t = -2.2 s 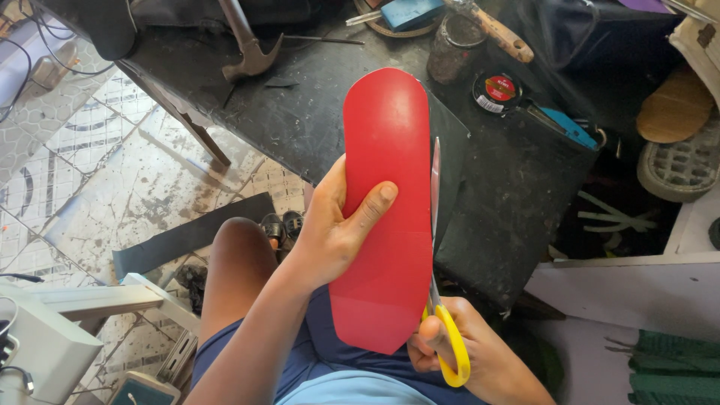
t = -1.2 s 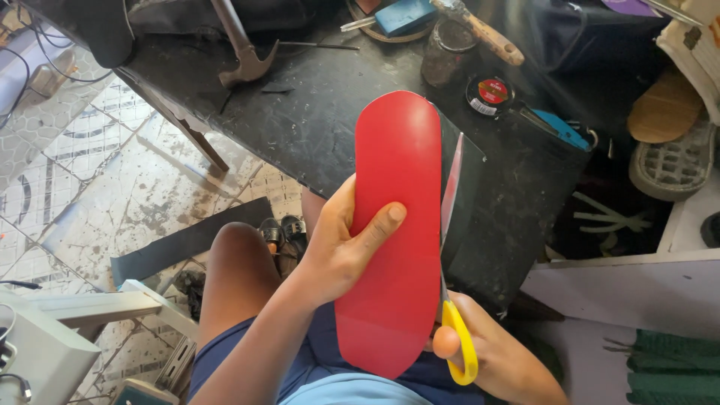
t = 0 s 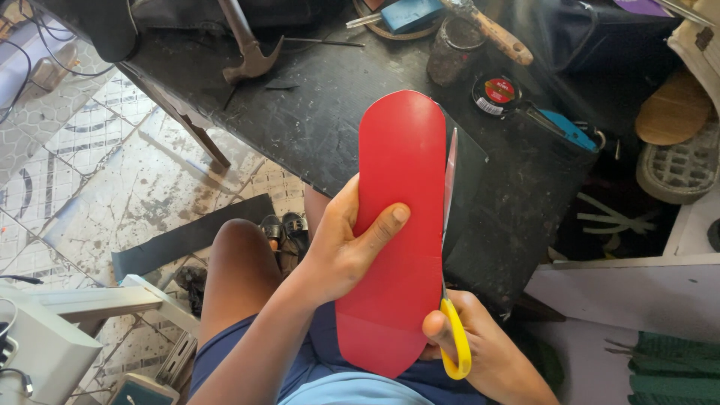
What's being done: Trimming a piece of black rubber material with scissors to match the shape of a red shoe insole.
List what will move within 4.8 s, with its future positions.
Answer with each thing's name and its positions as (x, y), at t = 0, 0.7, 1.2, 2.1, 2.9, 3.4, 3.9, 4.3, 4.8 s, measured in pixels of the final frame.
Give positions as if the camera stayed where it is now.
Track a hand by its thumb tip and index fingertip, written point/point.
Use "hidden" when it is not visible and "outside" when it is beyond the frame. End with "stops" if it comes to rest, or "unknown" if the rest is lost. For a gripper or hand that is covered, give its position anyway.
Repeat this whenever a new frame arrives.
red insole with black rubber backing: (396, 234) (385, 242) (388, 264) (383, 265) (384, 277) (386, 277) (376, 279) (378, 280) (370, 280)
yellow-handled scissors: (443, 279) (438, 285) (443, 277) (437, 274) (448, 261) (447, 259) (447, 253) (446, 255) (451, 260)
left hand: (404, 210)/(410, 179) (386, 185)/(398, 189) (398, 211)/(412, 202) (392, 211)/(404, 203) (403, 233)/(418, 221) (402, 234)/(418, 221) (396, 235)/(409, 226) stops
right hand: (436, 311)/(407, 322) (430, 323)/(409, 336) (435, 324)/(412, 324) (414, 321)/(410, 315) (449, 314)/(433, 300) (439, 315)/(438, 301) (432, 323)/(448, 332) (434, 324)/(450, 335) (432, 338)/(457, 339)

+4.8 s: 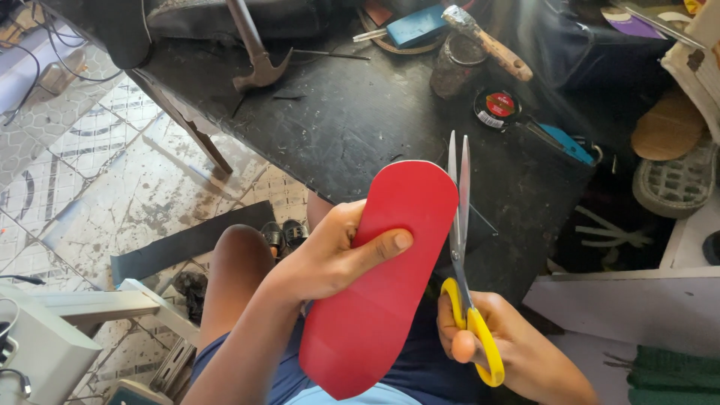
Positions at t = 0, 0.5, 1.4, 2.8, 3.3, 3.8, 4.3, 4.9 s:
red insole with black rubber backing: (382, 279) (374, 281) (364, 275) (333, 181) (307, 156) (349, 112) (289, 105) (295, 122)
yellow-handled scissors: (458, 263) (464, 270) (473, 267) (415, 86) (405, 116) (456, 93) (451, 79) (397, 200)
left hand: (406, 241)/(417, 233) (405, 242)/(416, 231) (403, 237)/(421, 222) (318, 130)/(304, 107) (279, 126)/(274, 119) (288, 144)/(336, 142) (301, 144)/(293, 118) (304, 167)/(298, 127)
right hand: (439, 339)/(462, 341) (458, 341)/(471, 346) (456, 331)/(483, 338) (389, 132)/(390, 154) (356, 190)/(358, 170) (394, 141)/(392, 134) (445, 117)/(405, 138) (419, 272)/(374, 271)

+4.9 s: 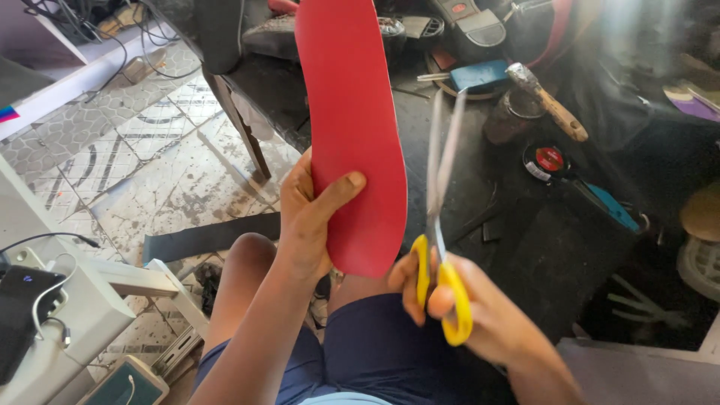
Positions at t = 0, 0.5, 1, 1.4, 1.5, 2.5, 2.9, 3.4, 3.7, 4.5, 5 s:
red insole with black rubber backing: (356, 135) (379, 147) (382, 150) (381, 152) (383, 152) (387, 151) (367, 165) (393, 198) (394, 201) stops
yellow-handled scissors: (435, 225) (427, 266) (426, 268) (426, 273) (427, 274) (431, 273) (465, 275) (439, 284) (437, 288) (437, 295) (436, 299)
left hand: (356, 177)/(356, 140) (381, 184)/(379, 153) (386, 190)/(383, 159) (385, 192)/(383, 161) (386, 192)/(383, 161) (397, 198)/(388, 166) (385, 209)/(356, 151) (394, 191)/(398, 163) (394, 193)/(396, 161) (402, 201)/(401, 164) (401, 201)/(398, 170)
right hand: (449, 297)/(397, 289) (453, 348)/(404, 341) (438, 334)/(413, 351) (444, 352)/(419, 354) (452, 353)/(417, 356) (414, 331)/(420, 352) (462, 324)/(415, 326) (472, 358)/(431, 364) (472, 357)/(428, 371) (447, 357)/(435, 373) (437, 348)/(427, 377)

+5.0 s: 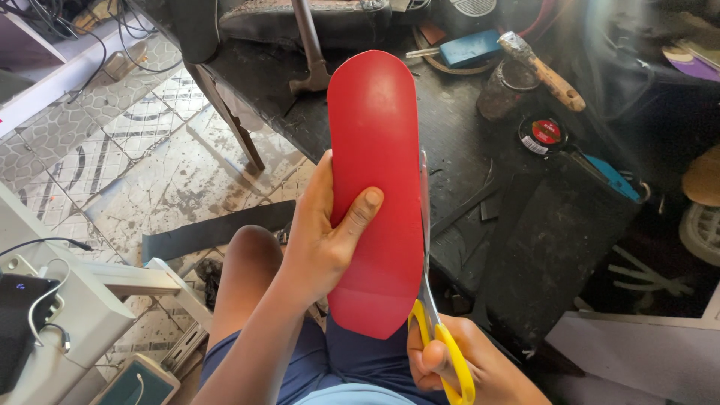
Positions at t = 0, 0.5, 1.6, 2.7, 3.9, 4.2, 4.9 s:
red insole with black rubber backing: (376, 195) (377, 196) (378, 197) (378, 205) (379, 230) stops
yellow-handled scissors: (426, 287) (427, 287) (426, 289) (445, 261) (431, 271) (425, 287) (427, 286)
left hand: (379, 190)/(376, 157) (380, 190)/(375, 159) (380, 191)/(377, 156) (378, 194)/(378, 150) (359, 182)/(374, 207) stops
right hand: (429, 338)/(423, 365) (430, 341)/(422, 366) (426, 341)/(420, 368) (445, 331)/(420, 338) (449, 342)/(410, 343) (437, 348)/(404, 361) (441, 348)/(414, 364)

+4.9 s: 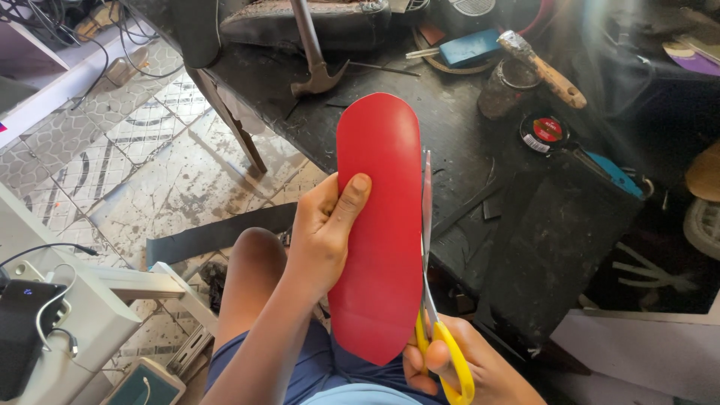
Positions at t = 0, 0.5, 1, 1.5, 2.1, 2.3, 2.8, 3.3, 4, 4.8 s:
red insole with black rubber backing: (378, 230) (379, 231) (380, 231) (382, 234) (377, 225) (376, 230) (382, 246) (380, 253) (386, 258) (379, 274)
yellow-handled scissors: (426, 283) (424, 288) (425, 292) (426, 294) (450, 265) (462, 271) (436, 258) (425, 263) (432, 259) (546, 187)
left hand: (361, 181)/(373, 205) (363, 181)/(378, 196) (365, 184)/(380, 196) (367, 186)/(385, 188) (361, 192)/(380, 194) (350, 177)/(375, 198) (367, 181)/(371, 208) (364, 184)/(372, 211) (373, 194)/(378, 219) (413, 233)/(396, 228)
right hand: (441, 344)/(415, 361) (419, 346)/(400, 358) (421, 345)/(407, 369) (417, 341)/(412, 373) (452, 331)/(417, 315) (457, 314)/(419, 315) (453, 341)/(413, 333) (439, 336)/(411, 345) (420, 306)/(407, 325) (496, 229)/(470, 227)

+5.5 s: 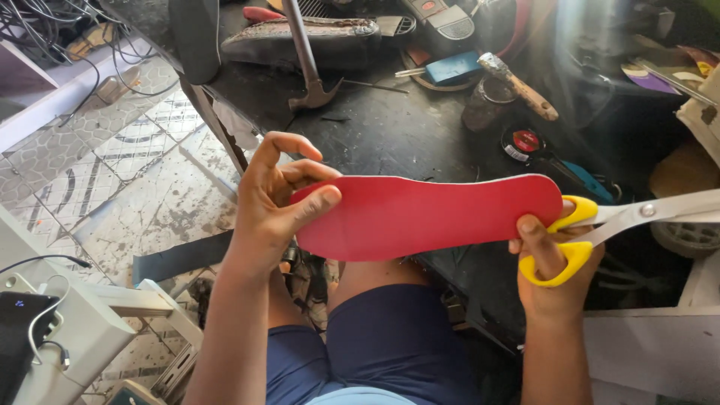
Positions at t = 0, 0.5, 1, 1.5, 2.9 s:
red insole with black rubber backing: (425, 216) (423, 202) (423, 173) (336, 217) (380, 161)
yellow-handled scissors: (636, 213) (619, 229) (608, 231) (449, 220) (493, 188)
left hand: (342, 196)/(319, 158) (305, 190)/(320, 140) (316, 170)/(323, 141) (255, 153)/(289, 119) (294, 163)/(291, 148)
right hand: (524, 218)/(539, 207) (519, 222)/(524, 223) (508, 223)/(515, 224) (445, 278)/(441, 254) (397, 186)/(395, 167)

